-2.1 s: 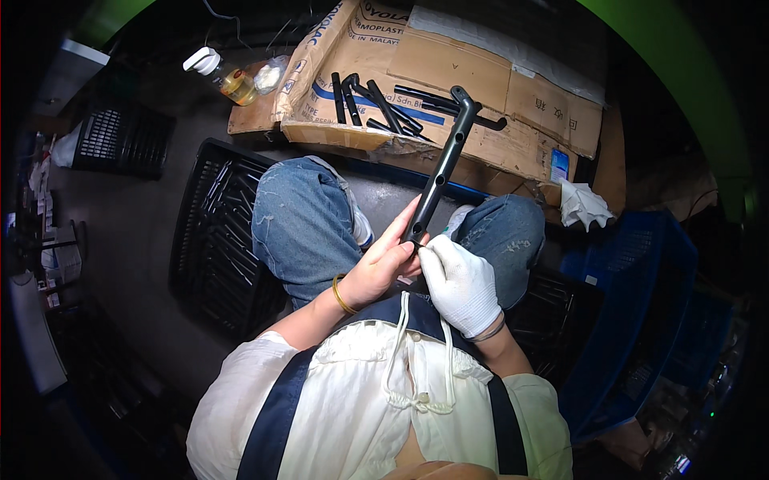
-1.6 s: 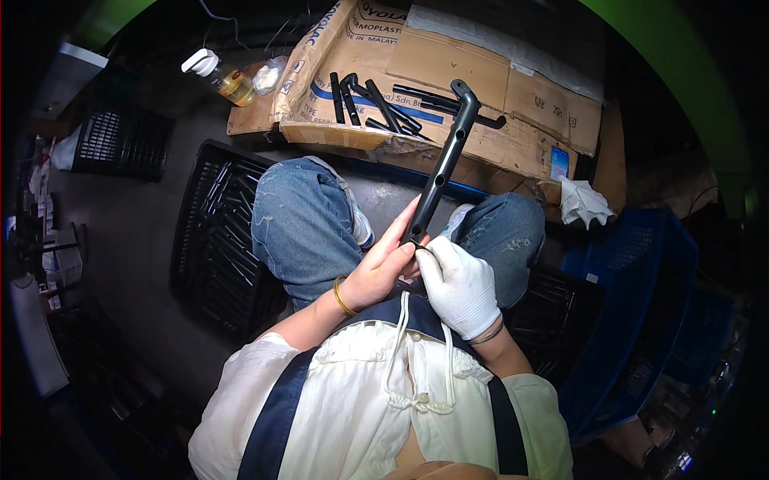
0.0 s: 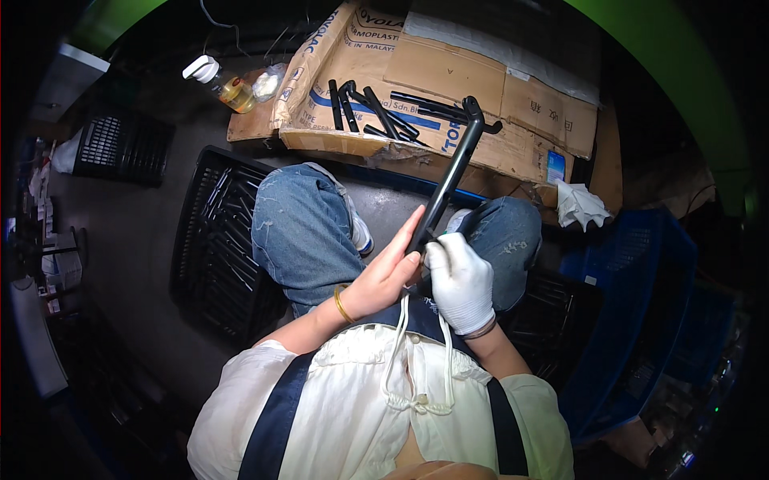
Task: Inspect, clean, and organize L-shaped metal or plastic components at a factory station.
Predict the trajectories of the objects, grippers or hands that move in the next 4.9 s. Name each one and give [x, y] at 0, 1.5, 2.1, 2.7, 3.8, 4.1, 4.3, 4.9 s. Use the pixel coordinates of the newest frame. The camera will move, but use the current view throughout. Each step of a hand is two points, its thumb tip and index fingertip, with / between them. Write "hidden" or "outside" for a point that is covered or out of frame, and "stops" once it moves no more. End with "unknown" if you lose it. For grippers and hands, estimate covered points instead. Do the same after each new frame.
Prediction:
black L-shaped plastic handle: [448, 182] [442, 169] [432, 172] [426, 245] [382, 261] [394, 199] [373, 214] [339, 206]
small black trimming knife: [434, 241] [428, 246] [424, 240] hidden [466, 210] [422, 196] [401, 204] [347, 226]
left hand: [419, 260]/[419, 217] [418, 244]/[416, 203] [415, 240]/[410, 201] [405, 274]/[421, 283] [406, 254]/[414, 248] [389, 196]/[391, 179] [360, 205]/[385, 198] [341, 231]/[344, 220]
right hand: [430, 245]/[440, 247] [430, 253]/[437, 259] [425, 252]/[431, 255] [469, 188]/[467, 197] [470, 216]/[467, 220] [395, 206]/[409, 185] [371, 215]/[368, 196] [354, 240]/[352, 233]

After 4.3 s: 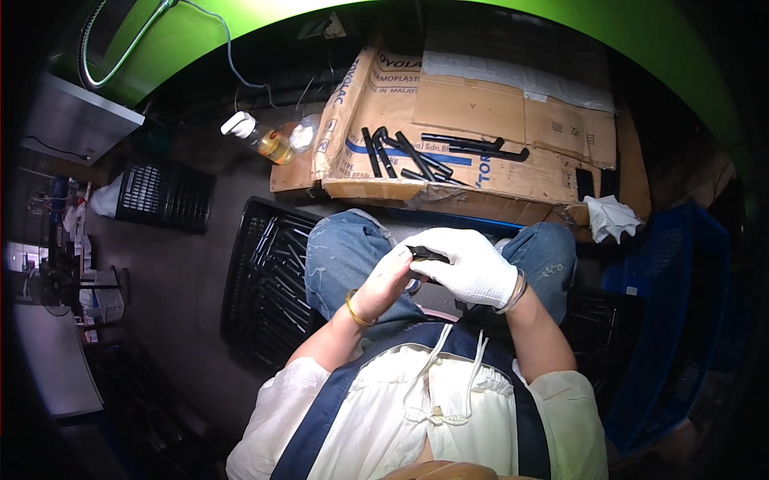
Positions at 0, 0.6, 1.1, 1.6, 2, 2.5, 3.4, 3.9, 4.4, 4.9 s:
black L-shaped plastic handle: [418, 256] [386, 250] [386, 253] [385, 274] [397, 276] [293, 220] hidden hidden hidden hidden
black L-shaped plastic handle: [415, 156] [415, 156] [415, 156] [415, 156] [415, 156] [415, 156] [415, 160] [408, 137] [468, 200] [460, 206]
small black trimming knife: [443, 244] [396, 269] [438, 241] hidden hidden hidden hidden hidden [486, 200] [477, 209]
left hand: [406, 248]/[428, 239] [391, 274]/[392, 263] [378, 282]/[384, 272] [332, 219]/[358, 231] [355, 206]/[380, 219] [277, 211]/[285, 203] [413, 153]/[418, 149] [400, 148]/[395, 140] [451, 236]/[464, 224] [436, 229]/[459, 241]
right hand: [417, 257]/[412, 240] [403, 281]/[400, 275] [440, 249]/[437, 250] [413, 273]/[417, 268] [413, 322]/[429, 315] [468, 268]/[461, 268] [577, 245]/[565, 238] [569, 244]/[557, 241] [463, 197]/[463, 205] [453, 211]/[458, 221]

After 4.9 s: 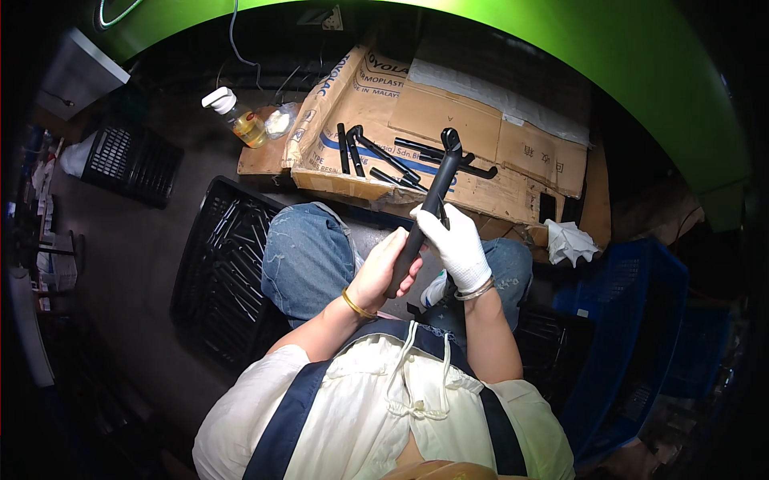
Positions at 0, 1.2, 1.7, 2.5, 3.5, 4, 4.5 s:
black L-shaped plastic handle: [428, 211] [429, 210] [423, 209] [424, 212] [455, 230] [457, 236] [462, 242]
small black trimming knife: [443, 216] [421, 263] [417, 262] [440, 252] [424, 274] [414, 274] [406, 286]
left hand: [401, 230]/[421, 245] [407, 256]/[418, 239] [411, 260]/[413, 237] [409, 261]/[417, 242] [394, 242]/[426, 240] [398, 244]/[429, 247] [400, 247]/[430, 253]
right hand: [420, 215]/[422, 226] [424, 269]/[429, 275] [413, 277]/[416, 277] [429, 255]/[434, 248] [428, 281]/[432, 282] [421, 282]/[428, 284] [420, 288]/[425, 290]

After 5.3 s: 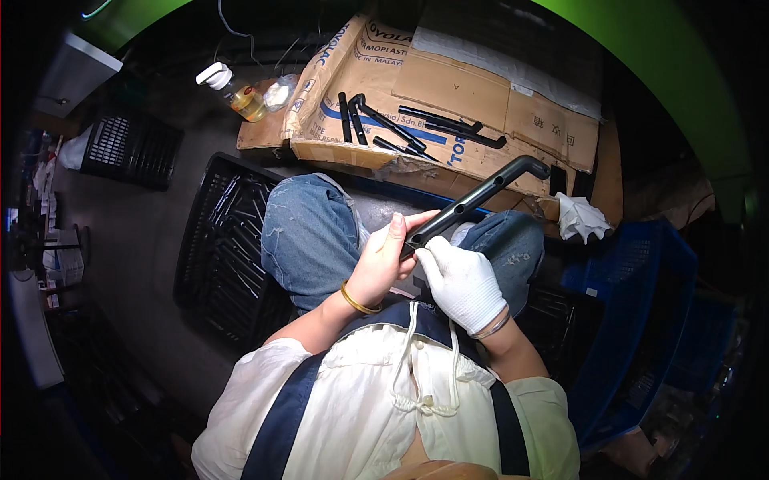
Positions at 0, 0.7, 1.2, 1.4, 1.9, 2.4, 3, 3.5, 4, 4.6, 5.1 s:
black L-shaped plastic handle: [469, 202] [458, 250] [378, 270] [383, 268] [379, 271] [368, 258] [393, 231] [394, 230] [397, 231] [381, 232] [388, 245]
small black trimming knife: [415, 246] [549, 204] [469, 229] [431, 240] [427, 241] [453, 226] [412, 244] [408, 247] [448, 223] [429, 235] [409, 248]
left hand: [401, 213]/[434, 215] [412, 276]/[440, 266] [409, 231]/[420, 227] [413, 232]/[422, 233] [415, 239]/[417, 239] [407, 212]/[408, 207] [393, 244]/[394, 243] [402, 250]/[397, 246] [372, 238]/[388, 242] [355, 219]/[381, 222] [356, 196]/[381, 203]
right hand: [422, 258]/[427, 258] [535, 195]/[530, 188] [446, 240]/[437, 234] [436, 245]/[434, 238] [430, 250]/[433, 247] [433, 228]/[440, 212] [412, 252]/[412, 247] [409, 257]/[411, 251] [445, 231]/[438, 233] [425, 220]/[419, 220] [398, 246]/[388, 222]

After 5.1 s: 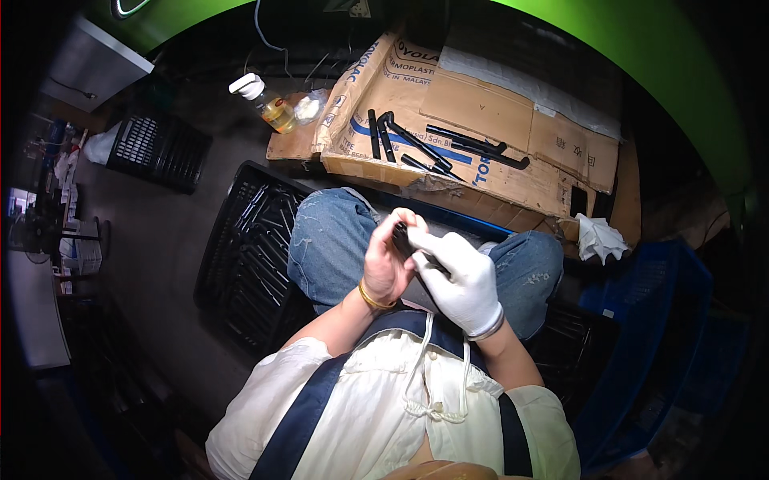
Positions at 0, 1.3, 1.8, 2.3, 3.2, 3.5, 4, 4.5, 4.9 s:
black L-shaped plastic handle: [415, 259] [566, 352] hidden hidden hidden hidden hidden hidden hidden
black L-shaped plastic handle: [428, 170] [428, 170] [428, 170] [428, 170] [457, 184] [456, 177] [458, 160] [481, 221] [468, 213]
small black trimming knife: [435, 263] hidden hidden hidden [526, 289] [525, 288] [497, 251] [494, 225] [481, 233]
left hand: [386, 212]/[410, 219] [159, 271]/[183, 231] unknown
right hand: [425, 260]/[417, 237] [575, 340]/[565, 346] [550, 341]/[541, 349] [558, 336]/[551, 340] [523, 283]/[525, 273] [524, 282]/[525, 272] [492, 248]/[493, 239] [473, 216]/[472, 225] [473, 232]/[478, 223]

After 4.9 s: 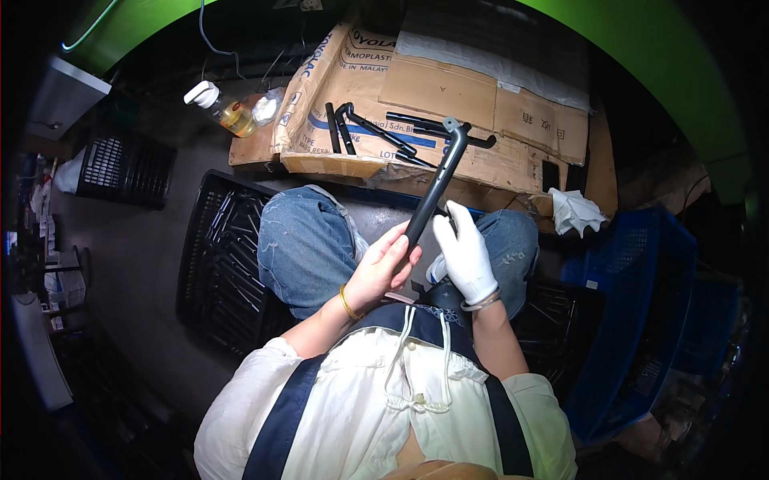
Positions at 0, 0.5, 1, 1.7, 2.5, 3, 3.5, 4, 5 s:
black L-shaped plastic handle: [429, 202] [427, 193] [432, 202] [434, 198] [415, 189] [413, 190] [416, 188] [434, 196] [456, 210]
small black trimming knife: [448, 218] [451, 242] [425, 256] [417, 256] [412, 253] [410, 250] [412, 251] [416, 253] [423, 258]
left hand: [406, 240]/[420, 222] [403, 232]/[414, 214] [396, 228]/[417, 219] [401, 235]/[411, 216] [397, 234]/[405, 213] [398, 233]/[403, 212] [399, 235]/[406, 215] [424, 252]/[412, 220] [396, 230]/[426, 226]
right hand: [440, 219]/[445, 208] [451, 248]/[441, 241] [436, 263]/[431, 260] [422, 265]/[422, 264] [413, 264]/[417, 260] [410, 262]/[417, 260] [414, 264]/[419, 258] [421, 232]/[430, 225] [429, 263]/[430, 265]

